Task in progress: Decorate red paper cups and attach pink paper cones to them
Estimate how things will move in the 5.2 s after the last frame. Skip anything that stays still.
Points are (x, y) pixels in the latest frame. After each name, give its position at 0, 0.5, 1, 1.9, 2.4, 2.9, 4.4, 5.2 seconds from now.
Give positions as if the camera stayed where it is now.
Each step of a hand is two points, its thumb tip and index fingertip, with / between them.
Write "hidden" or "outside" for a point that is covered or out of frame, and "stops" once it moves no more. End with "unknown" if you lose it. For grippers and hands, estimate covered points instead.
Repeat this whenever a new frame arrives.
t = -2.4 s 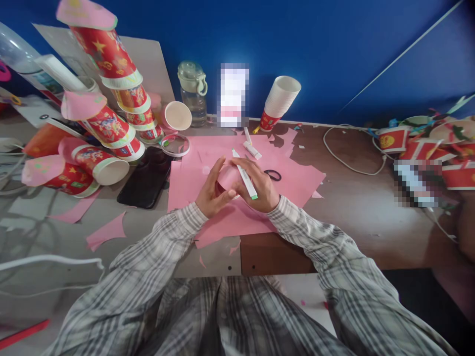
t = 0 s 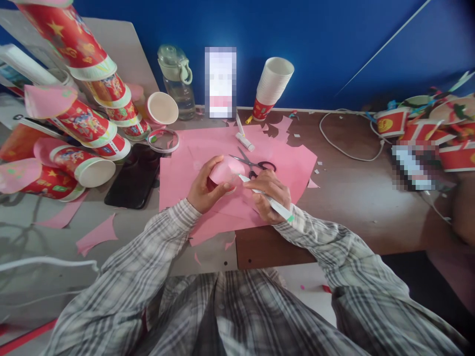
white marker with green end: (268, 200) (261, 208) (267, 202) (280, 195) (274, 199) hidden (259, 127) (256, 129)

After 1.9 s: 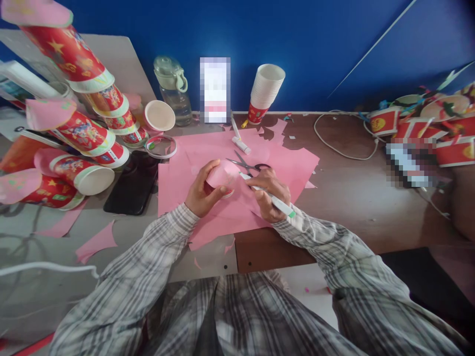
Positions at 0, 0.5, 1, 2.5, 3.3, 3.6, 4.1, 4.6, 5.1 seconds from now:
white marker with green end: (270, 197) (265, 201) hidden (254, 131) (251, 133) (251, 133) (248, 126) (245, 122) (245, 126)

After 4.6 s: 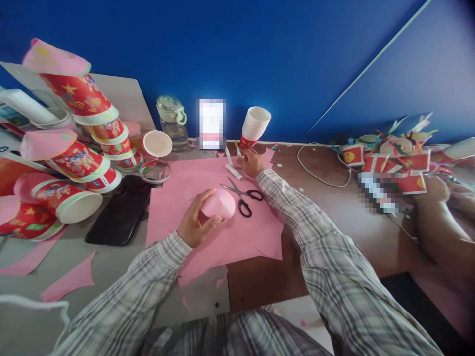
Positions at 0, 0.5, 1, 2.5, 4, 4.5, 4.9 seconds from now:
white glue stick: (234, 172) (233, 171) (243, 175) (222, 252) (223, 239) (217, 234) (217, 233)
left hand: (219, 217)/(213, 191) (221, 217)/(214, 192) (220, 218)/(211, 189) (228, 267)/(232, 241) (214, 246)/(220, 232) (212, 242)/(220, 230) (212, 240)/(219, 229)
right hand: (236, 158)/(238, 154) (234, 175)/(231, 168) (247, 174)/(243, 176) (235, 258)/(229, 241) (238, 231)/(232, 259) (231, 235)/(229, 255) (231, 233)/(230, 254)

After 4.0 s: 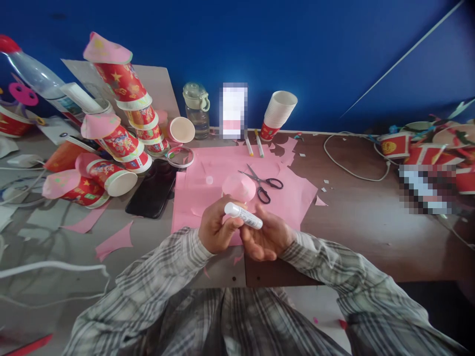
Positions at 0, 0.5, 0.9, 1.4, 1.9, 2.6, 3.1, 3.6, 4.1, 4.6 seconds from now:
white glue stick: (243, 216) (238, 210) (238, 209) (238, 209) (242, 216) (267, 201) (291, 177) (286, 173) (281, 173) (275, 167)
left hand: (237, 218)/(242, 208) (235, 214)/(242, 206) (235, 213)/(241, 205) (236, 213)/(242, 206) (240, 219)/(244, 210) (244, 230)/(235, 193) (247, 211)/(234, 172) (244, 205)/(227, 171) (251, 215)/(235, 175) (243, 198)/(249, 185)
right hand: (258, 209)/(251, 237) (252, 212)/(248, 233) (252, 211)/(249, 233) (254, 216)/(244, 222) (243, 236)/(246, 219) (265, 215)/(263, 193) (281, 186)/(288, 169) (294, 176)/(285, 169) (286, 179)/(277, 167) (277, 172)/(271, 160)

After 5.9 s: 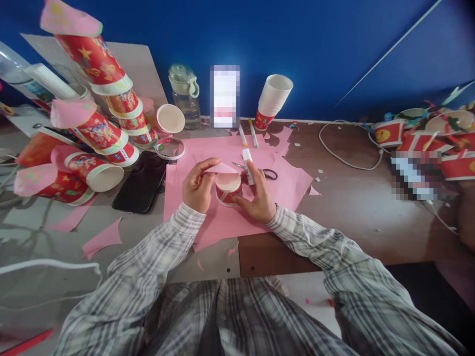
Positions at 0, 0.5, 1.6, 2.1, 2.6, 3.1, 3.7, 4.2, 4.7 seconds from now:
pink paper cone: (222, 168) (210, 167) (178, 198) stops
red paper cup: (228, 190) (236, 185) (235, 195) (231, 191) (232, 190) (230, 188) (229, 188) (230, 189) (239, 200)
white glue stick: (249, 167) (257, 166) (272, 164) (276, 173) (268, 177) (265, 184) (260, 189) (262, 170) (254, 170)
left hand: (213, 171)/(217, 161) (211, 170)/(207, 157) (245, 202)/(237, 182) (241, 198)/(232, 178) (241, 196)/(232, 179) (239, 195)/(228, 176) (241, 198)/(229, 175) (240, 200)/(230, 178) (246, 213)/(243, 190)
right hand: (227, 199)/(239, 160) (238, 199)/(252, 161) (267, 177)/(263, 156) (282, 163)/(265, 169) (250, 181)/(261, 174) (245, 187)/(254, 180) (242, 192)/(242, 182) (248, 167)/(254, 170) (239, 168)/(251, 177)

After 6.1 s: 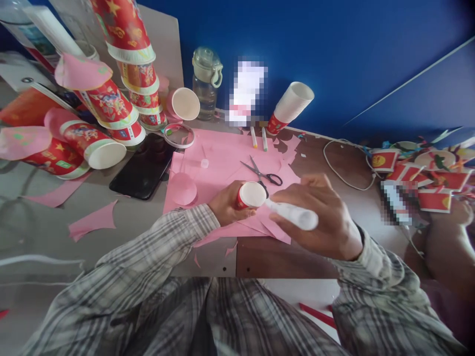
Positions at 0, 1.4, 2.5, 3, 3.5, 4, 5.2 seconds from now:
white glue stick: (292, 214) (244, 182) (231, 165) (226, 175) (235, 168) (227, 170) (231, 178)
right hand: (264, 212)/(259, 213) (237, 185)/(239, 190) (233, 179)/(240, 175) (231, 193)/(240, 189) (234, 181)/(245, 178) (232, 185)/(240, 182) (235, 187)/(244, 185)

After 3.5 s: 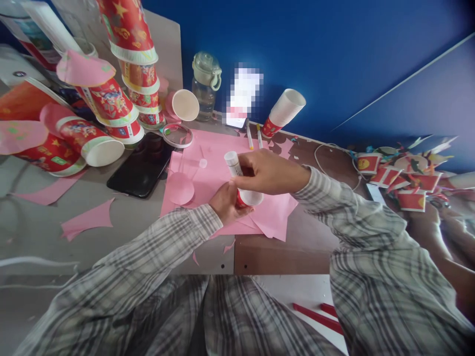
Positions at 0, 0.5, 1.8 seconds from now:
white glue stick: (234, 166) (226, 169) (230, 176)

